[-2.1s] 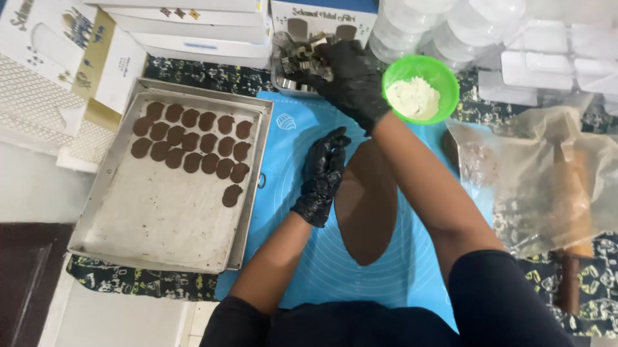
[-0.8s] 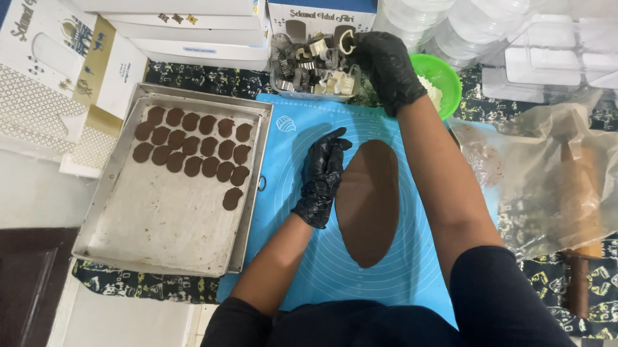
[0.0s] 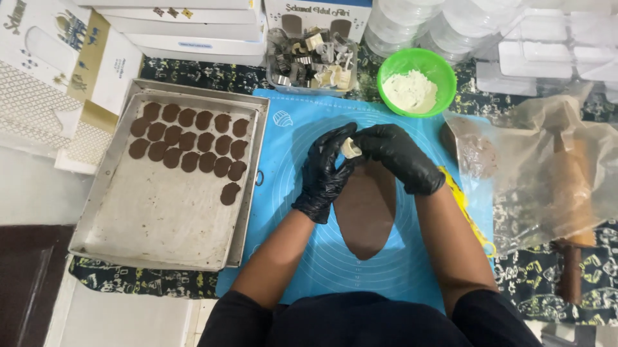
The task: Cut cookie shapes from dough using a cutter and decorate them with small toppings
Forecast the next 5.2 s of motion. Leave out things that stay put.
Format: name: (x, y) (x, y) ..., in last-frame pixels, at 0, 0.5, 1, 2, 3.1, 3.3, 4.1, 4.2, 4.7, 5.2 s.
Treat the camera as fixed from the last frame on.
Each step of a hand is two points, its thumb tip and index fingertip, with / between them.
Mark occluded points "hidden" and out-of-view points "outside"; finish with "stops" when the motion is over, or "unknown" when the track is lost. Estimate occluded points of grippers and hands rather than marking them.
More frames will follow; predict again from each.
small cream-colored cookie cutter: (351, 148) (422, 94) (411, 88) (385, 150) (382, 147) (380, 147) (386, 146) (400, 137) (397, 136) (374, 148)
left hand: (362, 152)/(354, 128) (353, 149)/(338, 123) (321, 139)/(329, 125) (330, 140)/(334, 125) (330, 141)/(337, 127) (329, 141)/(336, 129) (330, 144)/(338, 129) (331, 142)/(338, 129) (334, 144)/(337, 122) (339, 144)/(337, 123)
right hand: (354, 143)/(352, 139) (417, 102)/(418, 78) (409, 96)/(408, 76) (374, 160)/(374, 134) (376, 152)/(383, 135) (373, 156)/(379, 137) (377, 155)/(380, 131) (388, 138)/(394, 122) (390, 144)/(401, 123) (364, 159)/(365, 135)

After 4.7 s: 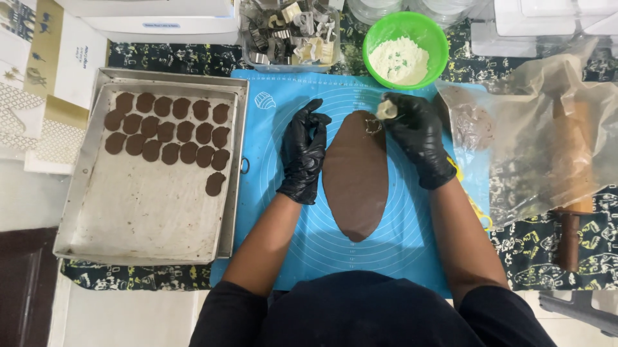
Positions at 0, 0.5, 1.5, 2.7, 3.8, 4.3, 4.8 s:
small cream-colored cookie cutter: (386, 110) (362, 124) (361, 123) (358, 123) (362, 123) (346, 135) (346, 136)
left hand: (320, 122)/(321, 99) (325, 122)/(321, 100) (322, 126)/(319, 97) (322, 120)/(321, 113) (307, 121)/(307, 135) (316, 125)/(310, 124) (317, 120)/(307, 128)
right hand: (379, 119)/(390, 95) (352, 137)/(353, 111) (351, 131)/(361, 110) (354, 125)/(358, 111) (352, 131)/(357, 109) (336, 143)/(341, 124) (336, 146)/(341, 123)

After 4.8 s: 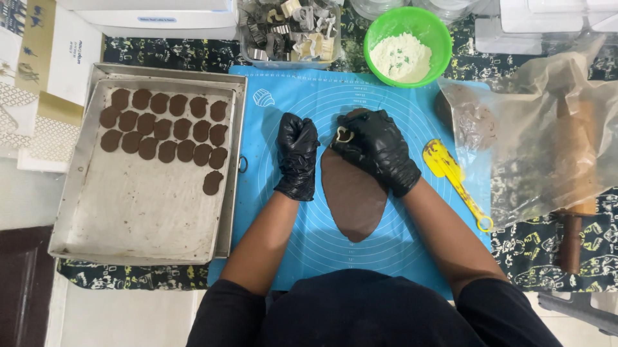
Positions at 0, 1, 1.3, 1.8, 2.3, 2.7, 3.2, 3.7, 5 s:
small cream-colored cookie cutter: (344, 135) (343, 133) (390, 98) (360, 141) (361, 139) (361, 140) (361, 139) (367, 133) (377, 142)
left hand: (316, 118)/(305, 126) (310, 122)/(307, 138) (305, 121)/(304, 138) (319, 120)/(317, 127) (307, 126)/(306, 130) (316, 120)/(315, 113) (315, 122)/(311, 110) (311, 122)/(309, 103) (303, 122)/(299, 92)
right hand: (334, 146)/(339, 122) (334, 142)/(343, 125) (381, 95)/(392, 80) (355, 141)/(355, 124) (353, 149)/(356, 123) (349, 145)/(356, 126) (352, 148)/(358, 129) (360, 156)/(373, 124) (371, 152)/(374, 137)

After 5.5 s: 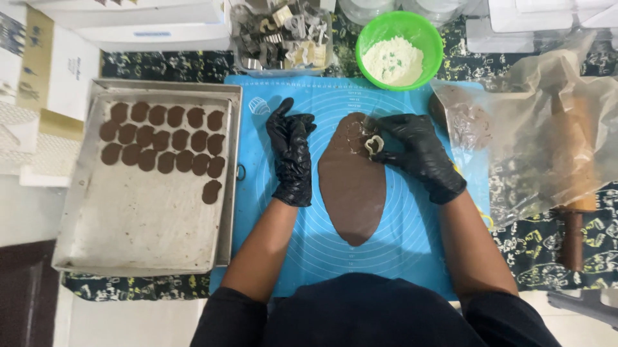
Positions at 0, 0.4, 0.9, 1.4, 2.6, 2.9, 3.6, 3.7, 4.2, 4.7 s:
small cream-colored cookie cutter: (374, 145) (373, 145) (406, 117) (396, 120) (331, 154) (329, 155) (328, 157) (330, 157) (365, 129) (366, 152)
left hand: (301, 128)/(285, 101) (306, 123)/(289, 99) (300, 122)/(284, 102) (301, 122)/(302, 141) (294, 139)/(286, 127) (280, 157)/(272, 145) (293, 143)/(283, 130) (299, 130)/(289, 117) (301, 129)/(291, 116) (334, 143)/(308, 101)
right hand: (367, 156)/(370, 122) (363, 157)/(364, 131) (409, 117)/(408, 91) (380, 120)/(395, 105) (325, 164)/(327, 143) (326, 168)/(329, 148) (327, 168)/(333, 149) (330, 166)/(333, 148) (354, 132)/(357, 114) (356, 159)/(361, 135)

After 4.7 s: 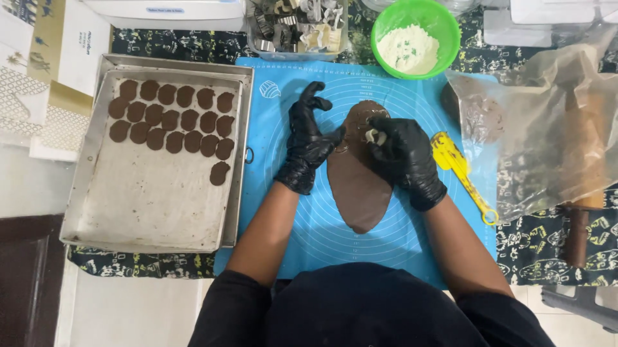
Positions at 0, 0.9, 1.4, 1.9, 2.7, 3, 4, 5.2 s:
small cream-colored cookie cutter: (376, 137) (422, 47) (397, 40) (409, 41) (356, 149) (356, 147) (351, 146) (350, 145)
left hand: (344, 127)/(320, 83) (320, 109)/(299, 81) (315, 107)/(294, 80) (312, 106)/(294, 80) (296, 102)/(297, 79) (313, 109)/(298, 79) (314, 105)/(297, 76) (323, 112)/(299, 79)
right hand: (366, 144)/(372, 120) (416, 53)/(426, 31) (393, 46)/(402, 30) (407, 45)/(406, 33) (353, 161)/(355, 136) (353, 159)/(355, 137) (362, 145)/(365, 128) (354, 153)/(358, 134)

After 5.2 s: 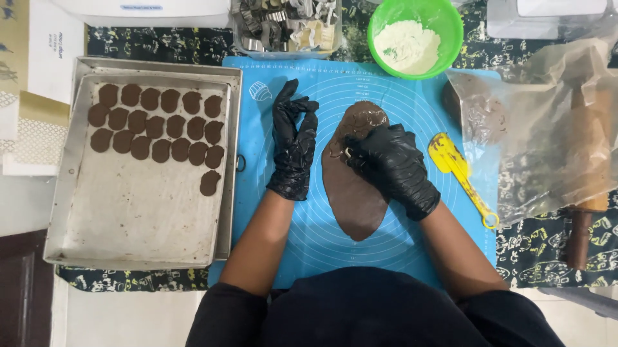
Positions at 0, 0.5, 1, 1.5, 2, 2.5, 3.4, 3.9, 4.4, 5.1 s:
small cream-colored cookie cutter: (350, 152) (357, 154) (393, 147) (376, 156) (372, 155) (370, 155) (371, 155) (379, 152) (431, 134) (390, 175)
left hand: (320, 117)/(295, 83) (302, 111)/(296, 83) (293, 104)/(295, 84) (318, 117)/(297, 83) (318, 119)/(299, 87) (314, 114)/(296, 84) (307, 114)/(296, 84) (318, 118)/(296, 84) stops
right hand: (354, 161)/(358, 140) (347, 165)/(345, 144) (386, 156)/(387, 127) (371, 170)/(373, 142) (370, 167)/(373, 152) (371, 164)/(373, 151) (370, 168)/(372, 149) (374, 161)/(378, 135) (446, 133)/(433, 115) (387, 190)/(391, 161)

